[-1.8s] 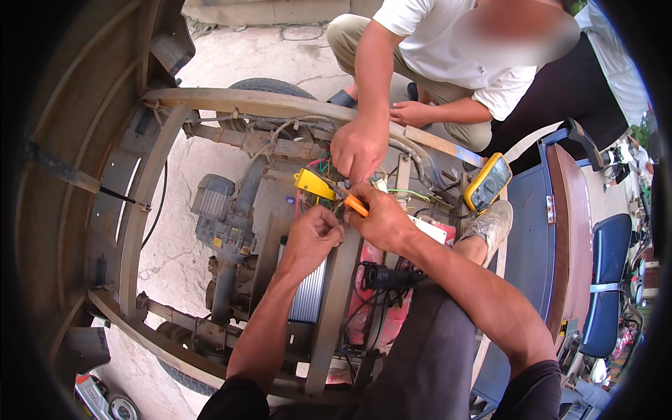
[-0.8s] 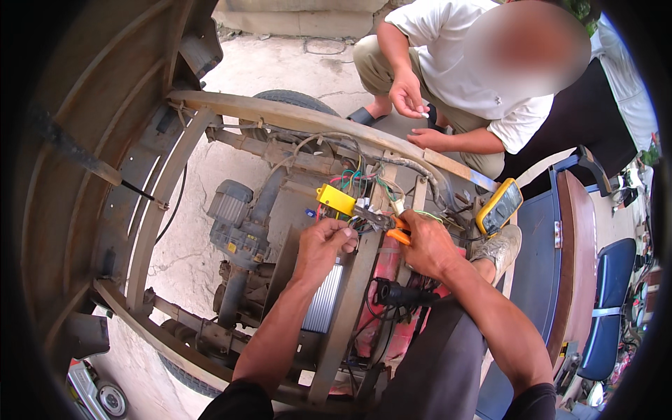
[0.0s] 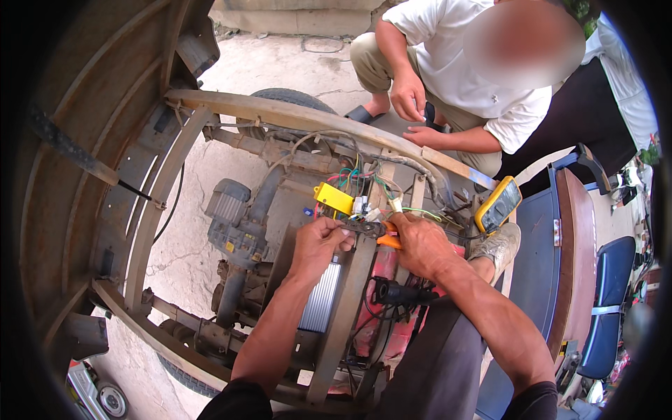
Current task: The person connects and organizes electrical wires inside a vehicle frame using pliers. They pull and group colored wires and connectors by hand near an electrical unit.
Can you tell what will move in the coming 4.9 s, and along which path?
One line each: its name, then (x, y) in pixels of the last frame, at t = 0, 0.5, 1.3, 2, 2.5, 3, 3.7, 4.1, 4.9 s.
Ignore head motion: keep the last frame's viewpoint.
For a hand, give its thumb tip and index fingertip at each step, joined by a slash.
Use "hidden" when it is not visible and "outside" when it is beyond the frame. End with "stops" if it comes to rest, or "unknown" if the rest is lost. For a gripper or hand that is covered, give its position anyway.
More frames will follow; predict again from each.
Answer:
orange-handled wire stripper pliers: (378, 232) (377, 231) (386, 225) (575, 267) (581, 270) stops
colored wire bundle with connectors: (353, 220) (353, 220) (352, 220) (351, 221) (371, 218) (359, 222) stops
thin green-yellow wire: (421, 211) (421, 211) (421, 211) (421, 211) (421, 211) (404, 208) (399, 219) (415, 202) (392, 206)
left hand: (344, 230)/(346, 228) (345, 230)/(348, 229) (343, 231)/(346, 232) (340, 237)/(340, 234) (358, 235)/(359, 230) (348, 238)/(347, 233) stops
right hand: (398, 241)/(392, 217) (400, 241)/(400, 226) (401, 235)/(413, 224) (567, 268)/(589, 266) (549, 247)/(555, 236) (415, 210)/(413, 204) (409, 228)/(402, 215) (413, 207)/(416, 195) (393, 214)/(394, 198)

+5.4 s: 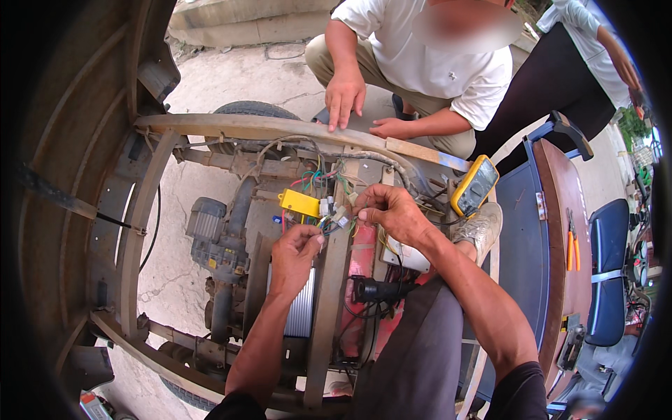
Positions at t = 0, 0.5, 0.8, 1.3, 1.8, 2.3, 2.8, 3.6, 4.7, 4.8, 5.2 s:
colored wire bundle with connectors: (330, 222) (330, 221) (330, 222) (323, 224) (322, 226) (319, 227) stops
thin green-yellow wire: (356, 215) (356, 216) (359, 206) (330, 216) (393, 205) (388, 204) (387, 203) (386, 203) stops
left hand: (320, 238)/(320, 235) (319, 237)/(320, 233) (322, 238)/(322, 234) (317, 235)/(317, 231) (316, 234)/(314, 232) (318, 235)/(310, 226) (320, 235)/(313, 230) (320, 231)/(311, 235) (309, 252)/(311, 245) (297, 244)/(301, 234) (303, 236)/(309, 224)
right hand: (361, 216)/(358, 206) (361, 221)/(359, 213) (367, 205)/(366, 206) (335, 216)/(332, 215) (335, 224)/(330, 219) (332, 225)/(327, 223) (329, 226)/(324, 224) (327, 228)/(325, 227) (320, 226)/(321, 223) stops

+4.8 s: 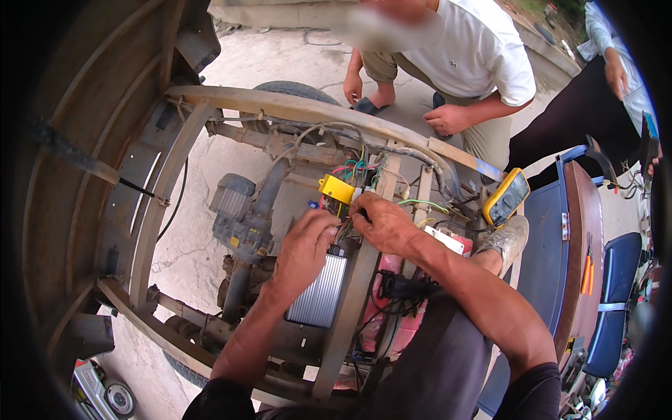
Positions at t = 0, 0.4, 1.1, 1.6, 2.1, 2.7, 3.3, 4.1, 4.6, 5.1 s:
colored wire bundle with connectors: (346, 223) (350, 218) (347, 221) (349, 221) (353, 218) (359, 209) hidden hidden (347, 210) (348, 220)
thin green-yellow wire: (416, 203) (417, 202) (415, 202) (418, 202) (419, 202) (430, 203) (407, 200) (418, 203) (419, 196) (425, 203)
left hand: (332, 232)/(337, 223) (337, 225)/(346, 213) (342, 221)/(340, 219) (344, 224)/(340, 207) (350, 220)/(349, 228) (353, 213)/(345, 225) (342, 221)/(339, 212) (335, 221)/(334, 207) (339, 213)/(342, 203) (346, 211)/(347, 220)
right hand: (356, 218)/(357, 214) (357, 218)/(357, 213) (360, 222)/(359, 217) (360, 223)/(358, 217) (361, 221)/(360, 217) (365, 221)/(362, 216) (339, 211)/(341, 210) (341, 214)/(345, 213) (354, 215)/(349, 209) (360, 222)/(359, 215)

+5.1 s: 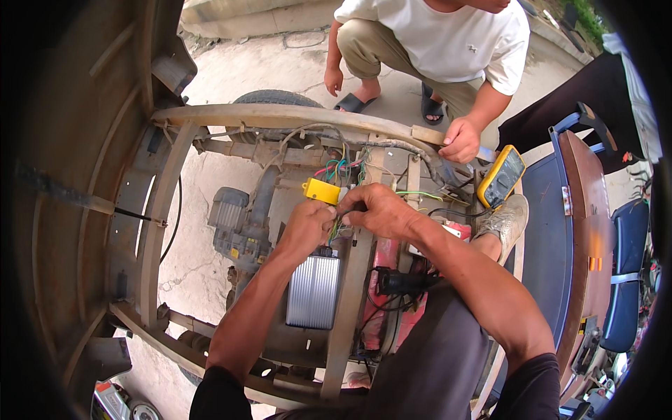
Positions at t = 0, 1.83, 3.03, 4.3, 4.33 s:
left hand: (333, 211)/(335, 220) (453, 338)/(456, 324) outside (374, 175)/(370, 172) (377, 179)/(373, 177)

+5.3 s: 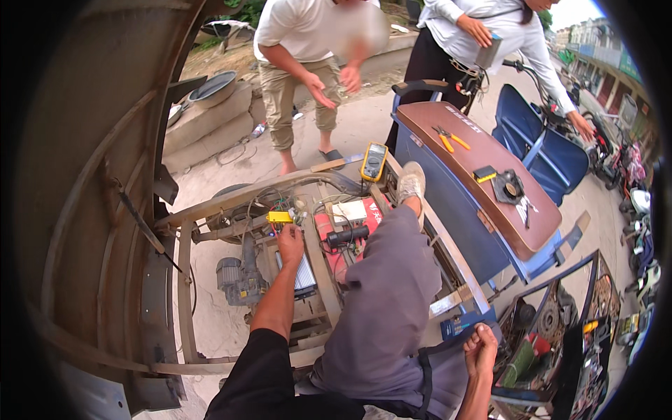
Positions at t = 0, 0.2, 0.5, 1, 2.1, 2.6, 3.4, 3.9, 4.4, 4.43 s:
thin green-yellow wire: hidden hidden hidden hidden hidden (334, 193) (328, 196) (326, 197) (320, 199) (319, 199)
right hand: (482, 327)/(479, 329) (473, 323)/(471, 324) (446, 332)/(444, 332) (470, 336)/(467, 337) (346, 208)/(344, 208) (325, 214)/(318, 208) (310, 227)/(306, 227) (310, 227)/(308, 229) (306, 233)/(301, 230) (305, 234)/(300, 231)

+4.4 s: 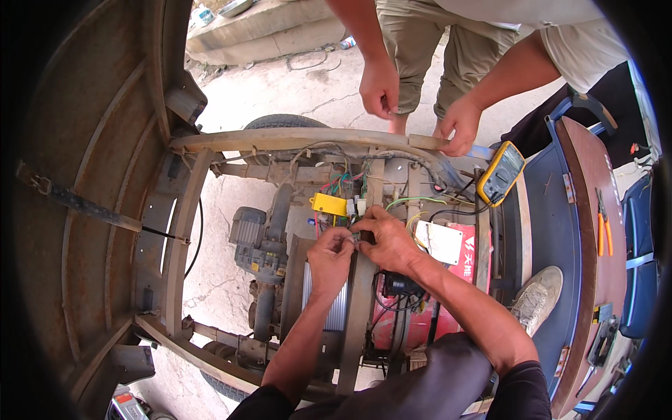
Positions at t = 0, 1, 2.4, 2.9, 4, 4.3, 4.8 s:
colored wire bundle with connectors: (353, 227) hidden (368, 217) (370, 220) (368, 222) (369, 219) (364, 222)
left hand: (353, 239)/(352, 235) (338, 223)/(335, 218) (366, 232)/(364, 229) (357, 232)/(356, 232) (345, 232)/(347, 233) (349, 239)/(348, 237) (342, 241)/(345, 238)
right hand: (364, 242)/(358, 233) (343, 235)/(345, 229) (381, 226)/(379, 221) (388, 215)/(385, 215) (390, 218)/(385, 218) (395, 214)/(389, 214) (417, 218)/(417, 212)

